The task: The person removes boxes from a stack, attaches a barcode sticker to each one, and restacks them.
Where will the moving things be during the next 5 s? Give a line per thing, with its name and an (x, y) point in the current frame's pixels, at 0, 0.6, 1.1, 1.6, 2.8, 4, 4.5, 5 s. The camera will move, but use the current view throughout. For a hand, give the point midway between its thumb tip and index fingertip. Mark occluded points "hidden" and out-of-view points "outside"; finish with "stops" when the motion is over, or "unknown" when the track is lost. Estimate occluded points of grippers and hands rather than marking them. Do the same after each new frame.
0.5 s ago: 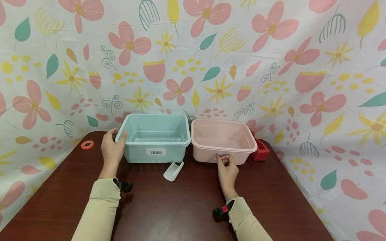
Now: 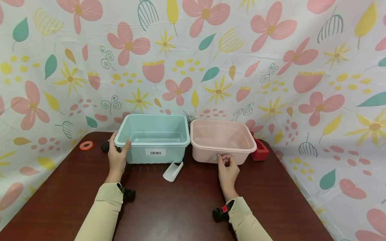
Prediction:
pink plastic box: (223, 141) (223, 141) (222, 141) (222, 141) (231, 140) (212, 109) (190, 110) (181, 116)
light blue plastic box: (154, 138) (154, 138) (153, 137) (154, 137) (154, 137) (165, 138) (175, 142) (175, 144)
left hand: (129, 136) (129, 138) (130, 138) (130, 138) (131, 139) (139, 138) (148, 139) (149, 139)
right hand: (227, 157) (263, 155) (264, 145) (257, 143) (267, 145) (252, 123) (232, 119) (223, 120)

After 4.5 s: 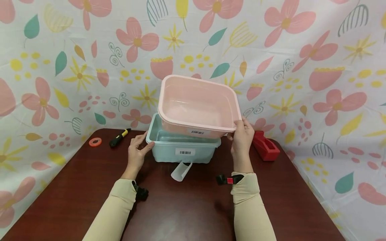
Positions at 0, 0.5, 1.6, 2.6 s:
pink plastic box: (198, 107) (190, 113) (185, 125) (184, 128)
right hand: (242, 118) (233, 119) (224, 126) (223, 130)

